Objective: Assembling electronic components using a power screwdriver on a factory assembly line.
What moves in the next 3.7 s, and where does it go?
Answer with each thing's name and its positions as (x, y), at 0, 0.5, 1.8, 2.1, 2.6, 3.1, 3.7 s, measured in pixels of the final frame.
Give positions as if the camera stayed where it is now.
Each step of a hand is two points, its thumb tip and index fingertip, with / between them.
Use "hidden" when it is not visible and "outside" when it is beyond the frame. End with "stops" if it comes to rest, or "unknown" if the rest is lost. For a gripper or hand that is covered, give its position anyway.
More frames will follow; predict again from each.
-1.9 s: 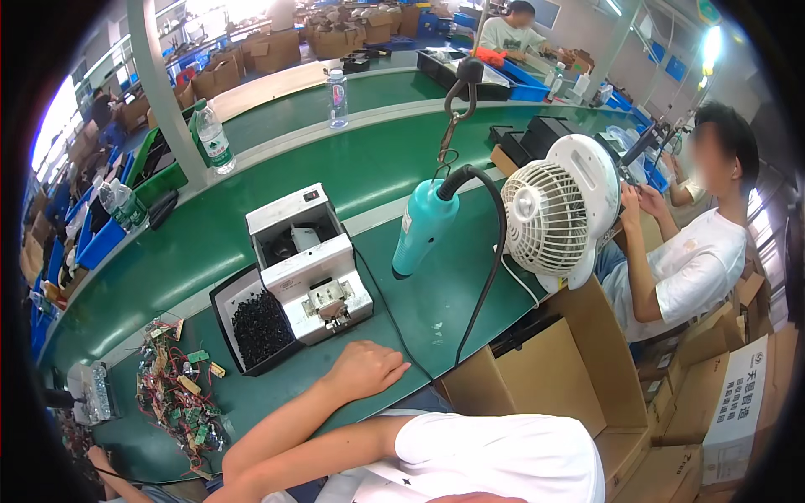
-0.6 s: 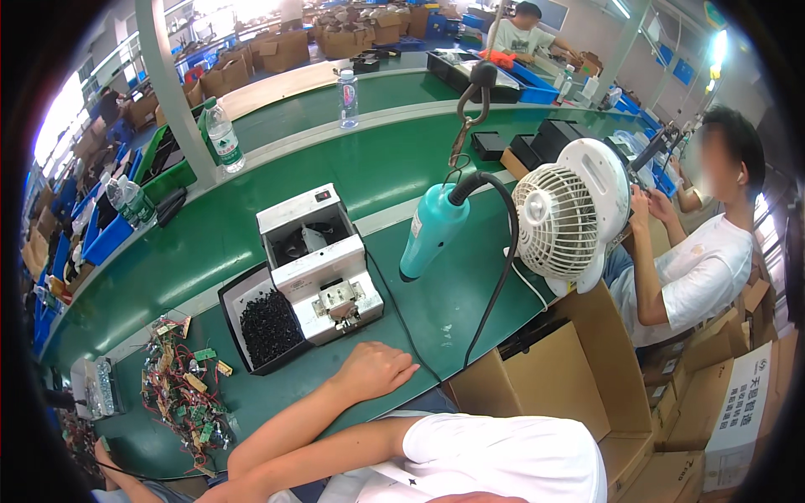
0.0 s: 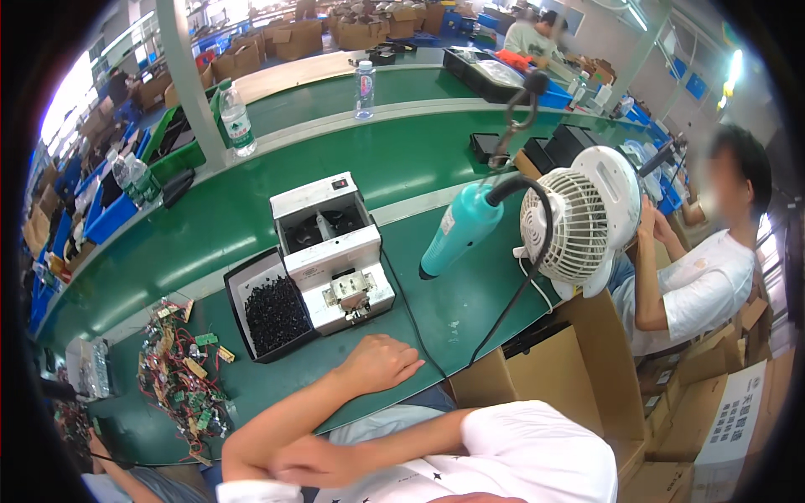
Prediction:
teal electric screwdriver: (460, 228) (460, 228) (460, 228) (460, 228) (460, 228) (460, 228) (420, 236)
black housing with bracket: (488, 148) (488, 148) (318, 185) (302, 201) (305, 210) (281, 377) (350, 358)
left hand: (416, 358)/(399, 361) (419, 358)/(403, 360) (295, 205)/(270, 186) (287, 209)/(254, 213) (299, 225)/(258, 238) (261, 381)/(232, 371) (344, 359)/(321, 361)
right hand: (285, 475)/(290, 478) (535, 178)/(531, 170) (349, 234)/(347, 160) (332, 249)/(335, 179) (332, 258)/(336, 186) (460, 196)/(440, 152) (411, 273)/(355, 207)

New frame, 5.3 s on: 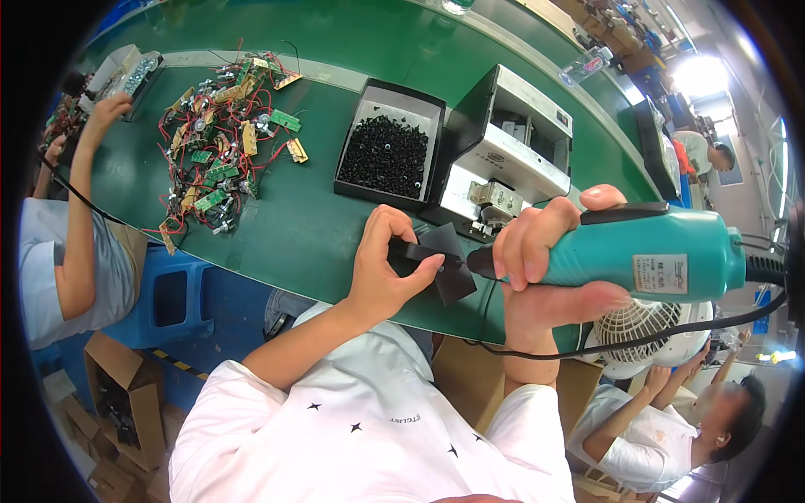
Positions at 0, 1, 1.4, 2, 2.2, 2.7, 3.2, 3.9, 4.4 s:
teal electric screwdriver: (623, 255) (605, 268) (617, 278) (617, 286) (626, 288) (621, 237) (585, 187) stops
black housing with bracket: (440, 262) (455, 226) (495, 274) (389, 12) (373, 1) stops
left hand: (433, 259)/(409, 243) (422, 261)/(383, 234) (434, 308)/(473, 226) (340, 26)/(363, 13) (327, 21)/(346, 12) (435, 344)/(430, 340) (454, 343)/(442, 331) stops
right hand: (644, 316)/(585, 177) (502, 291)/(569, 206) (514, 316)/(565, 217) (553, 292)/(588, 227) (575, 294)/(598, 236) (643, 236)/(608, 190) (607, 206)/(595, 190) (574, 196)/(566, 188) (580, 196)/(575, 190)

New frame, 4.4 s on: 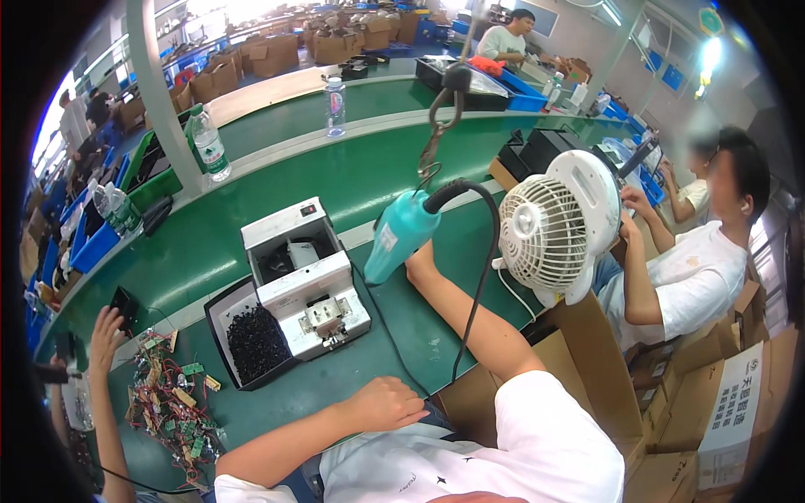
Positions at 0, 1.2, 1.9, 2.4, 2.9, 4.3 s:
black housing with bracket: hidden hidden (489, 149) (467, 141) (307, 162) (278, 253)
left hand: (423, 408)/(407, 407) (424, 408)/(408, 407) (427, 408)/(410, 407) (430, 410)/(415, 409) (337, 266)/(316, 244) (293, 269)/(279, 282)
right hand: (404, 216)/(398, 216) (394, 225)/(392, 225) (407, 160)/(409, 158) (462, 138)/(467, 136) (370, 168)/(353, 164) (306, 302)/(292, 189)

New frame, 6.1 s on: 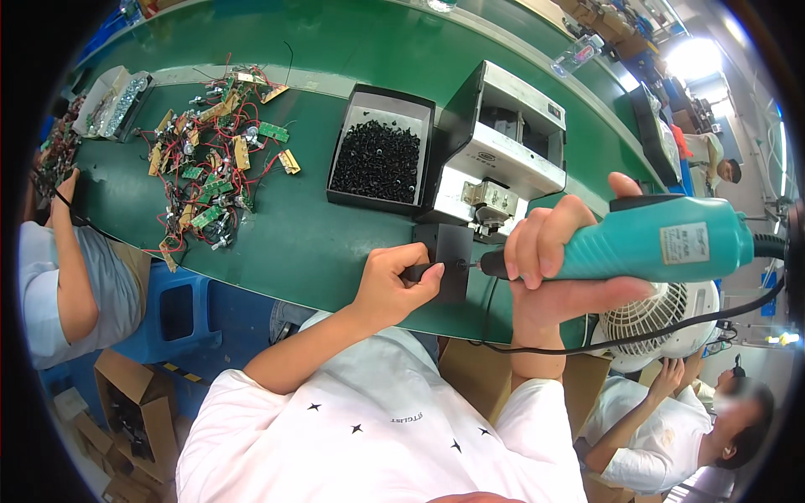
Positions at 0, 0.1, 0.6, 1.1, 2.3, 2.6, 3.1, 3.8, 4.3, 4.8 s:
teal electric screwdriver: (631, 243) (624, 238) (620, 240) (636, 261) (621, 310) (621, 310) (621, 310) (621, 310) (638, 242) (610, 212)
black housing with bracket: (441, 262) (442, 262) (439, 262) (351, 65) (170, 31) stops
black housing with bracket: hidden hidden hidden (660, 192) (620, 176) (601, 122) (614, 139) (474, 262) (432, 259) (436, 262)
left hand: (434, 272)/(414, 281) (434, 273)/(414, 281) (443, 274)/(429, 260) (313, 48)/(319, 28) (612, 166)/(626, 134) (598, 132)/(577, 111) (606, 164)/(587, 141) (455, 300)/(425, 290) (425, 275)/(407, 278) (430, 279)/(418, 280)
right hand: (668, 314)/(616, 173) (660, 319)/(600, 179) (640, 308)/(575, 180) (663, 297)/(633, 221) (641, 130)/(596, 124) (580, 176)/(577, 142) (582, 188)/(596, 154) (662, 254)/(634, 208) (662, 289)/(630, 160) (634, 262)/(602, 135)

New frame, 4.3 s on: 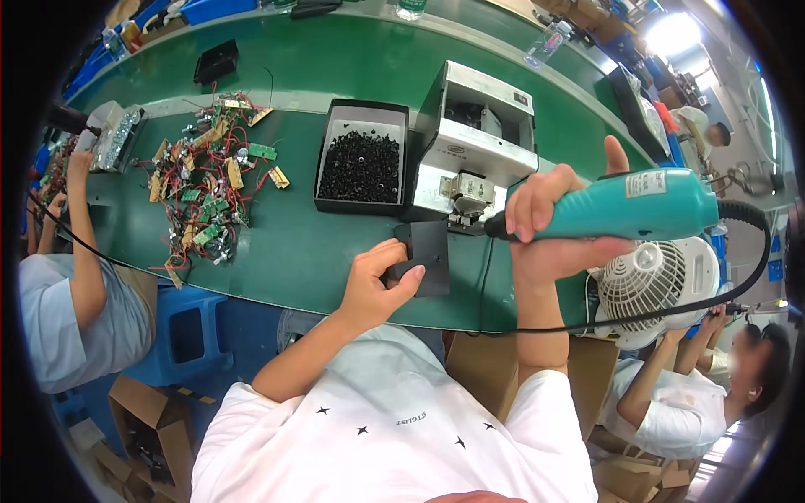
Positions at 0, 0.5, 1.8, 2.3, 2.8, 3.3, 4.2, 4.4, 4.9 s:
teal electric screwdriver: (610, 209) (574, 182) (571, 219) (669, 242) (623, 193) (656, 231) (660, 254) (594, 265) (612, 300)
black housing with bracket: (424, 258) (421, 260) (416, 261) (391, 238) (167, 73) stops
black housing with bracket: hidden hidden hidden hidden (629, 166) (629, 166) (629, 166) (629, 166) (595, 139)
left hand: (416, 272)/(399, 277) (422, 275)/(411, 278) (423, 284)/(408, 276) (332, 246)/(334, 199) (400, 9)/outside (547, 282)/(554, 249) (531, 290)/(550, 258) (530, 288)/(548, 247) (532, 318)/(563, 284)
right hand: (644, 252)/(595, 132) (608, 228)/(565, 114) (628, 278)/(540, 135) (662, 281)/(648, 179) (571, 198)/(604, 170) (682, 256)/(656, 175) (664, 276)/(634, 194) (627, 205)/(587, 162) (585, 132)/(603, 144)

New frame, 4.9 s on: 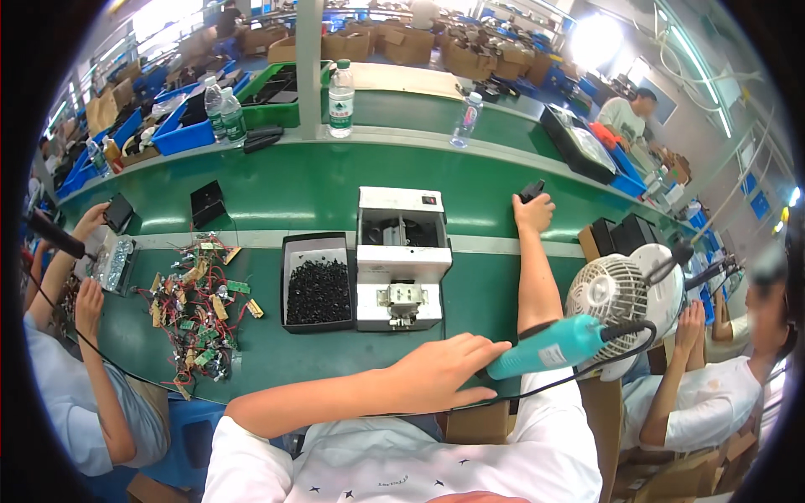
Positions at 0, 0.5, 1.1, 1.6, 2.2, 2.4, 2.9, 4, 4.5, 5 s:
teal electric screwdriver: (547, 348) (508, 398) (508, 398) (508, 398) (481, 335) (454, 308) (407, 287) (359, 320) (509, 331) (519, 308)
black housing with bracket: (531, 194) (458, 250) (385, 275) (384, 273) (345, 379) (378, 362) (382, 363) (387, 359) (361, 353) (268, 209)
left hand: (483, 384)/(503, 347) (415, 232)/(413, 192) (384, 294)/(356, 294) (385, 291)/(357, 298) (345, 385)/(321, 390) (378, 367)/(358, 375) (379, 367)/(359, 376) (382, 365)/(362, 372) (359, 381)/(334, 345) (268, 131)/(263, 124)
right hand: (521, 190)/(541, 194) (514, 195)/(466, 205) (402, 324)/(404, 287) (396, 321)/(408, 290) (530, 325)/(486, 273) (536, 327)/(459, 244) (495, 302)/(439, 226) (474, 351)/(390, 276) (598, 370)/(528, 272) (556, 311)/(515, 254)

